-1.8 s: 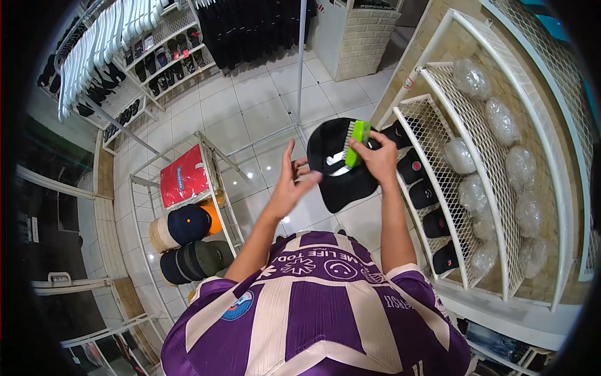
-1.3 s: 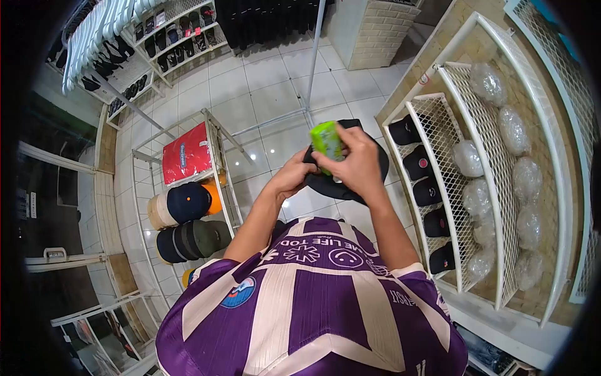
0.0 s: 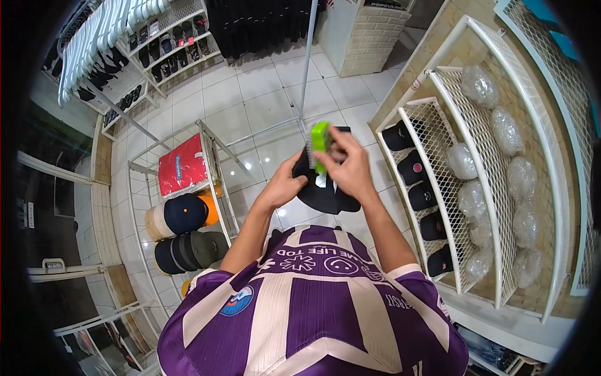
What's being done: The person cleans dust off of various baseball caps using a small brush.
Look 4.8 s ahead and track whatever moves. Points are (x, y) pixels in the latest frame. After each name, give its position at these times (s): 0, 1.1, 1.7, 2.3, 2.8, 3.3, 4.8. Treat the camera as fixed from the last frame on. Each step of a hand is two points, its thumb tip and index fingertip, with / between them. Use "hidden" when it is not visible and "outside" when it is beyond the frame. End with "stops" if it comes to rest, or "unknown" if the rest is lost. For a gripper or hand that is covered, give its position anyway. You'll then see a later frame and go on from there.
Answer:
black baseball cap: (327, 179) (332, 173) (328, 176) (326, 160) (331, 183) (336, 184) (327, 174)
small lime green brush: (319, 146) (351, 136) (338, 141) (369, 151) (340, 150) (327, 148) (347, 143)
left hand: (305, 182)/(313, 149) (307, 184)/(322, 152) (305, 183)/(316, 152) (302, 172)/(300, 152) (313, 167)/(313, 159) (317, 171)/(320, 165) (309, 157)/(307, 162)
right hand: (317, 155)/(330, 128) (340, 136)/(365, 124) (328, 142)/(351, 127) (371, 147)/(361, 138) (338, 167)/(333, 145) (326, 149)/(338, 127) (338, 147)/(354, 124)

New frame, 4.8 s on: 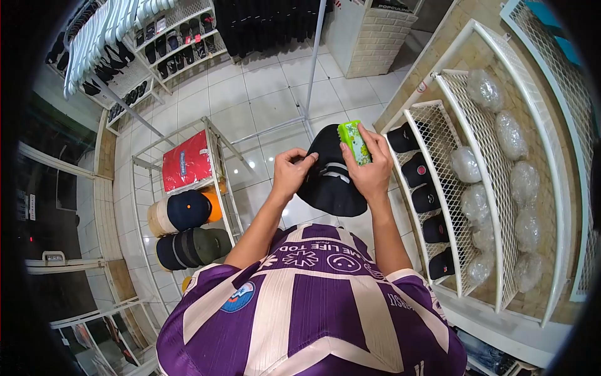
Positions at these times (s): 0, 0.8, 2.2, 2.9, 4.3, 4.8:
black baseball cap: (333, 173) (333, 174) (331, 174) (336, 182) (336, 164) (338, 187)
small lime green brush: (354, 143) (346, 142) (334, 145) (338, 153) (379, 151) (345, 162)
left hand: (315, 155)/(313, 161) (319, 156)/(320, 162) (318, 160)/(317, 161) (321, 168)/(325, 149) (309, 156)/(308, 144) (325, 164)/(315, 160)
right hand: (345, 146)/(362, 124) (342, 146)/(353, 123) (326, 150)/(341, 129) (336, 165)/(338, 134) (378, 151)/(384, 128) (342, 175)/(337, 146)

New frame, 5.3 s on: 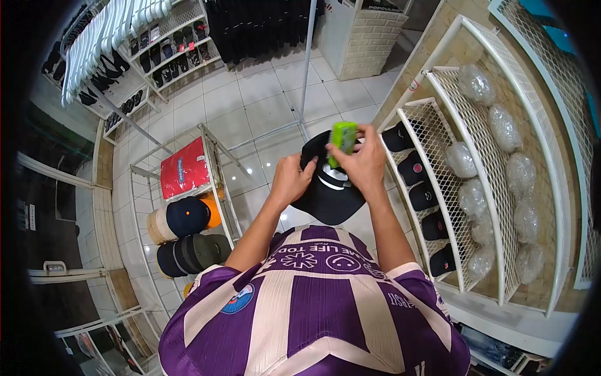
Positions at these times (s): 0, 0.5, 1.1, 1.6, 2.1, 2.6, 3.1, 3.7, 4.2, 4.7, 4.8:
black baseball cap: (329, 180) (330, 169) (324, 155) (323, 131) (349, 121) (445, 117) (468, 125) (401, 111) (368, 131) (396, 142) (400, 142)
small lime green brush: (342, 143) (368, 134) (358, 151) (325, 173) (384, 150) (532, 129) (541, 104) (539, 100) stops
left hand: (316, 158)/(307, 164) (309, 152)/(306, 154) (301, 147)/(300, 141) (307, 142)/(310, 143) (333, 127)/(332, 126) (429, 104)/(418, 110) (459, 100)/(449, 108) (381, 95)/(374, 100) (361, 138)/(363, 142) (382, 139)/(381, 146) (381, 141)/(381, 145)
right hand: (332, 145)/(355, 129) (354, 134)/(384, 126) (350, 161)/(365, 131) (320, 183)/(329, 155) (375, 157)/(397, 134) (533, 135)/(545, 125) (546, 102)/(558, 98) (392, 138)/(390, 144) (364, 171)/(369, 154) (394, 166)/(397, 152) (400, 164)/(403, 150)

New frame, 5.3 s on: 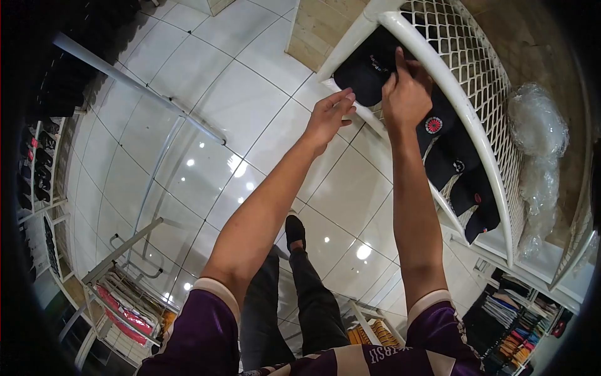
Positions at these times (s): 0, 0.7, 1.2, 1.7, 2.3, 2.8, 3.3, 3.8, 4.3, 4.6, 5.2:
black baseball cap: (406, 62) (396, 62) (389, 62) (389, 62) hidden hidden hidden hidden hidden hidden hidden
olive green baseball cap: (218, 369) (218, 369) (218, 369) (218, 369) (218, 369) (217, 370) outside outside hidden hidden hidden
left hand: (352, 95)/(351, 93) (354, 98)/(349, 87) (281, 199)/(288, 195) (222, 360)/(226, 349) outside outside outside unknown
right hand: (395, 74)/(397, 49) (388, 76)/(388, 53) (335, 180)/(348, 151) (246, 365)/(225, 355) outside (217, 373)/(213, 367) outside unknown

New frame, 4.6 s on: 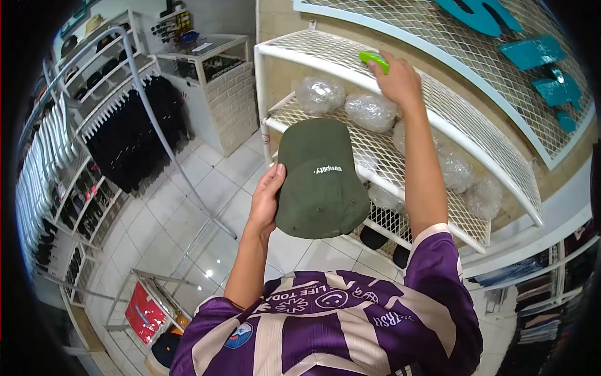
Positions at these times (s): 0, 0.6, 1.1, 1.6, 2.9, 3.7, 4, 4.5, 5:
small lime green brush: (377, 62) (198, 226) (153, 284) (142, 274) (147, 305) (154, 272) (161, 264) (151, 296) (144, 291)
olive green baseball cap: (319, 180) (225, 244) (176, 297) (175, 309) (180, 310) (173, 312) (169, 311) (185, 312) (180, 312)
left hand: (280, 166)/(297, 162) (171, 228)/(203, 219) (139, 292)/(154, 286) (143, 311)/(156, 309) (148, 315)/(158, 310) (143, 318)/(151, 310) (140, 320)/(147, 311) (160, 317)/(156, 305) (158, 319)/(158, 311)
right hand: (371, 65)/(384, 52) (200, 242)/(187, 209) (159, 293)/(135, 273) (142, 281)/(128, 259) (153, 313)/(131, 297) (153, 286)/(141, 263) (158, 277)/(151, 253) (156, 311)/(138, 292) (149, 303)/(130, 282)

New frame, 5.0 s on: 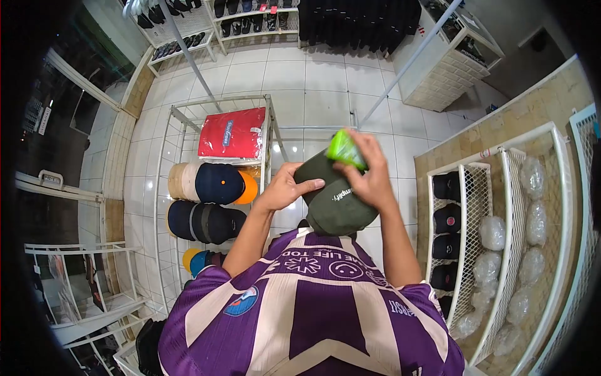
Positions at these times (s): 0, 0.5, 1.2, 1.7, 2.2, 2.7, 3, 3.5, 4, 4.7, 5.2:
small lime green brush: (347, 151) (344, 174) (332, 170) (353, 154) (354, 162) (340, 170) (352, 162) (363, 160) (342, 161) (349, 157) (357, 161)
olive green baseball cap: (336, 195) (331, 194) (324, 195) (330, 198) (320, 192) (331, 197) (340, 202) (328, 190) (333, 199) (328, 192) (328, 191)
left hand: (322, 184)/(324, 175) (312, 184)/(314, 179) (306, 186)/(309, 178) (310, 192)/(313, 184) (303, 187)/(306, 180) (314, 190)/(318, 183) (322, 192)/(324, 188) (312, 187)/(314, 183) (317, 194)/(319, 191) (313, 187)/(314, 182) (312, 190)/(314, 185)
right hand: (339, 165)/(347, 130) (344, 188)/(335, 157) (331, 186)/(324, 153) (343, 170)/(348, 135) (345, 177)/(349, 147) (334, 187)/(331, 153) (342, 181)/(344, 144) (352, 175)/(356, 145) (333, 176)/(337, 142) (339, 170)/(345, 140) (347, 179)/(350, 146)

